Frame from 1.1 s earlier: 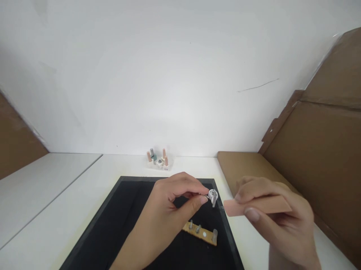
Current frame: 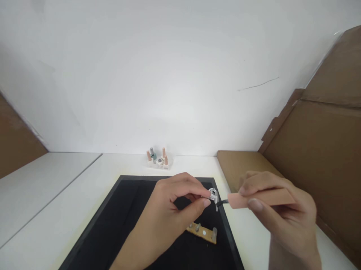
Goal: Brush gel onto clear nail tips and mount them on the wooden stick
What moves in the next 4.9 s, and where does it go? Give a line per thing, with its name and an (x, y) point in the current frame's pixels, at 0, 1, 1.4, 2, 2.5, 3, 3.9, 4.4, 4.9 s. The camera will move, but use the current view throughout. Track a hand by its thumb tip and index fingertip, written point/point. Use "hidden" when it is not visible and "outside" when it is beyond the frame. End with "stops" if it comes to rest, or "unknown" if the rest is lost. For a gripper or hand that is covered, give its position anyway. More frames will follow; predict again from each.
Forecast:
peach-handled gel brush: (257, 199) (257, 194) (250, 194) (255, 198) (250, 195) (250, 197) (251, 198) (249, 196) (253, 198)
clear nail tip on metal stand: (216, 200) (201, 184) (205, 184) (200, 182) (202, 181) (202, 178) (202, 180) (203, 181) (200, 181)
left hand: (204, 198)/(216, 203) (207, 186)/(209, 191) (212, 189)/(214, 192) (204, 184)/(205, 188) (207, 184)/(207, 186) (208, 183)/(206, 184) (207, 184)/(204, 185) (210, 186)/(208, 191) (206, 186)/(205, 188)
right hand: (240, 195)/(247, 208) (248, 197)/(244, 193) (231, 199)/(232, 188) (238, 197)/(238, 195) (229, 202)/(232, 187) (233, 196)/(229, 192) (232, 199)/(229, 192) (229, 202)/(228, 193) (237, 205)/(233, 188)

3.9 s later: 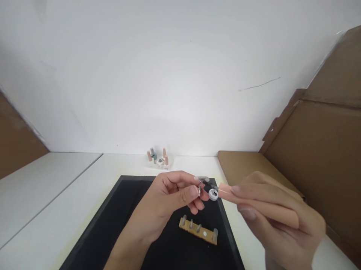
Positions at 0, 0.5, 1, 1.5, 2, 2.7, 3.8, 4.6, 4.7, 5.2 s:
left hand: (207, 188)/(204, 188) (210, 190)/(207, 195) (206, 190)/(204, 192) (204, 190)/(202, 192) (206, 189)/(203, 192) (206, 192)/(203, 195) (201, 189)/(200, 193) (203, 191)/(202, 193) stops
right hand: (233, 203)/(229, 197) (229, 207)/(229, 198) (238, 210)/(233, 192) (239, 204)/(233, 192) (242, 206)/(237, 194) (242, 202)/(234, 202) (245, 209)/(236, 201) (243, 205)/(233, 202) (244, 210)/(234, 197) (239, 211)/(232, 196)

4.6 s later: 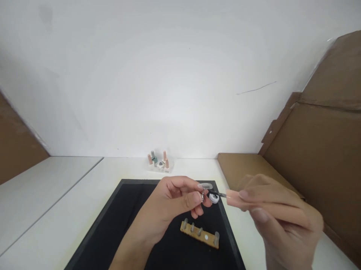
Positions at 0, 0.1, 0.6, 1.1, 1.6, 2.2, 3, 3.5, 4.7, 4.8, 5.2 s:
peach-handled gel brush: (260, 205) (260, 205) (253, 203) (255, 204) (256, 203) (253, 203) (259, 206) (258, 205) (257, 205) (258, 207) (259, 208)

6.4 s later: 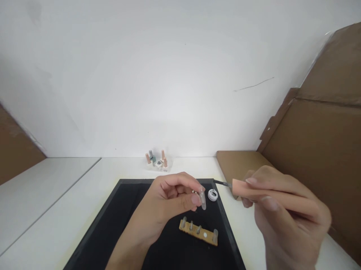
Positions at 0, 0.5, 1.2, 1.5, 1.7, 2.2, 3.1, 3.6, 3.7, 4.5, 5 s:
peach-handled gel brush: (267, 197) (267, 197) (259, 198) (264, 197) (263, 199) (265, 199) (265, 199) (262, 199) (266, 201) stops
clear nail tip on metal stand: (202, 198) (201, 191) (213, 185) (211, 184) (210, 184) (209, 184) stops
left hand: (206, 196)/(204, 195) (207, 194)/(203, 194) (218, 186)/(214, 189) (216, 185)/(211, 188) (214, 186)/(211, 191) (213, 186)/(209, 191) (215, 188)/(211, 192) (217, 188)/(212, 190) (217, 187)/(211, 190) (217, 190)/(209, 192) (214, 188)/(208, 191)
right hand: (256, 196)/(255, 195) (254, 195)/(253, 194) (241, 200)/(236, 192) (251, 203)/(240, 194) (250, 200)/(240, 197) (252, 200)/(242, 199) (249, 199)/(241, 197) (253, 200)/(240, 201) (255, 199)/(241, 203) (255, 199)/(242, 198) (256, 200)/(243, 204)

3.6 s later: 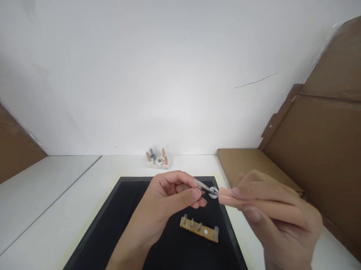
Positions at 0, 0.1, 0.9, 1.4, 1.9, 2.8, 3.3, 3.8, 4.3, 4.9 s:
peach-handled gel brush: (254, 204) (258, 206) (258, 205) (259, 207) (255, 202) (253, 201) (254, 206) (263, 205) (259, 205) (249, 208)
clear nail tip on metal stand: (201, 186) (201, 186) (200, 188) (200, 188) (202, 186) (205, 189) (206, 193) (202, 195) (205, 198) (203, 200)
left hand: (208, 189)/(203, 192) (208, 189)/(203, 191) (208, 191)/(201, 193) (205, 189)/(200, 193) (207, 189)/(202, 192) (210, 192)/(207, 194) (211, 194)/(211, 192) (203, 193)/(202, 194) (205, 196)/(206, 195) (200, 196)/(204, 195)
right hand: (245, 204)/(230, 206) (247, 203)/(231, 208) (247, 203)/(232, 202) (248, 204)/(233, 208) (239, 206)/(232, 195) (241, 204)/(230, 194) (244, 208)/(231, 201) (251, 200)/(241, 207) (241, 202)/(235, 207) (237, 206)/(225, 208)

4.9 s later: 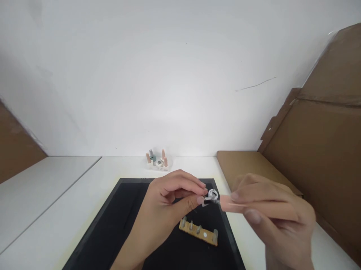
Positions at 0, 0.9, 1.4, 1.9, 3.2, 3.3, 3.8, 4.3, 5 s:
peach-handled gel brush: (253, 207) hidden (270, 233) (253, 231) (238, 235) (237, 235) (235, 234) (242, 228) (236, 207)
clear nail tip on metal stand: (207, 200) (209, 215) outside outside (222, 255) (222, 256) (217, 252) stops
clear nail tip on metal stand: (215, 235) (215, 235) (215, 235) (215, 235) (215, 235) (215, 235) (219, 253) (226, 265) (192, 210)
wooden nail holder stick: (199, 232) (199, 232) (199, 232) (199, 232) (206, 244) (206, 245) (210, 247) (214, 256) (214, 256)
left hand: (204, 196)/(210, 196) (233, 246)/(222, 238) outside outside (223, 256)/(224, 257) (223, 260)/(224, 262) outside/(233, 260) outside (202, 225)/(207, 228)

